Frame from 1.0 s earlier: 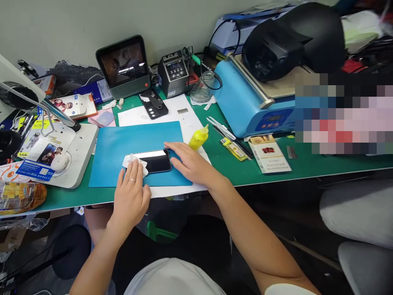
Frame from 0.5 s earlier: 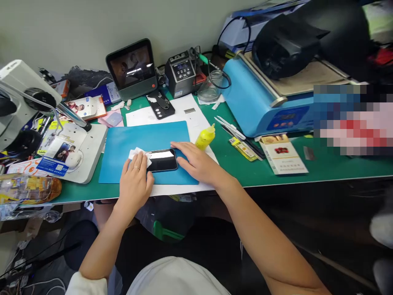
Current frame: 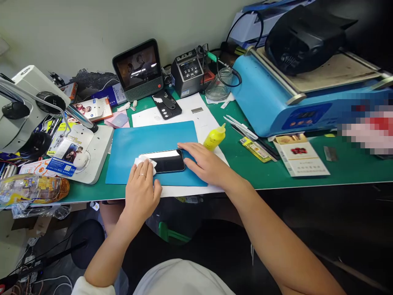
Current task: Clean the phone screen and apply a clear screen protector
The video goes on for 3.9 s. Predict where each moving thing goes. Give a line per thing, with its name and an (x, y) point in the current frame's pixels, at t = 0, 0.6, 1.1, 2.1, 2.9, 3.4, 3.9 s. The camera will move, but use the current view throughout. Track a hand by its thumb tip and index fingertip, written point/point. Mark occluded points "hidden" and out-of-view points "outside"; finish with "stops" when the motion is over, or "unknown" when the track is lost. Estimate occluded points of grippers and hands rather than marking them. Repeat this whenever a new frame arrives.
white cleaning wipe: (146, 165) (149, 172) (147, 171) (143, 163) (144, 171) (149, 162) (146, 163)
left hand: (155, 180)/(154, 164) (162, 189)/(160, 173) (152, 184)/(156, 170) (151, 174)/(153, 161) (151, 183)/(152, 166) (154, 174)/(155, 158) (150, 175)/(152, 161)
right hand: (185, 159)/(175, 145) (184, 160)/(174, 148) (185, 159)/(175, 149) (182, 159)/(175, 149) (185, 158)/(184, 162) unknown

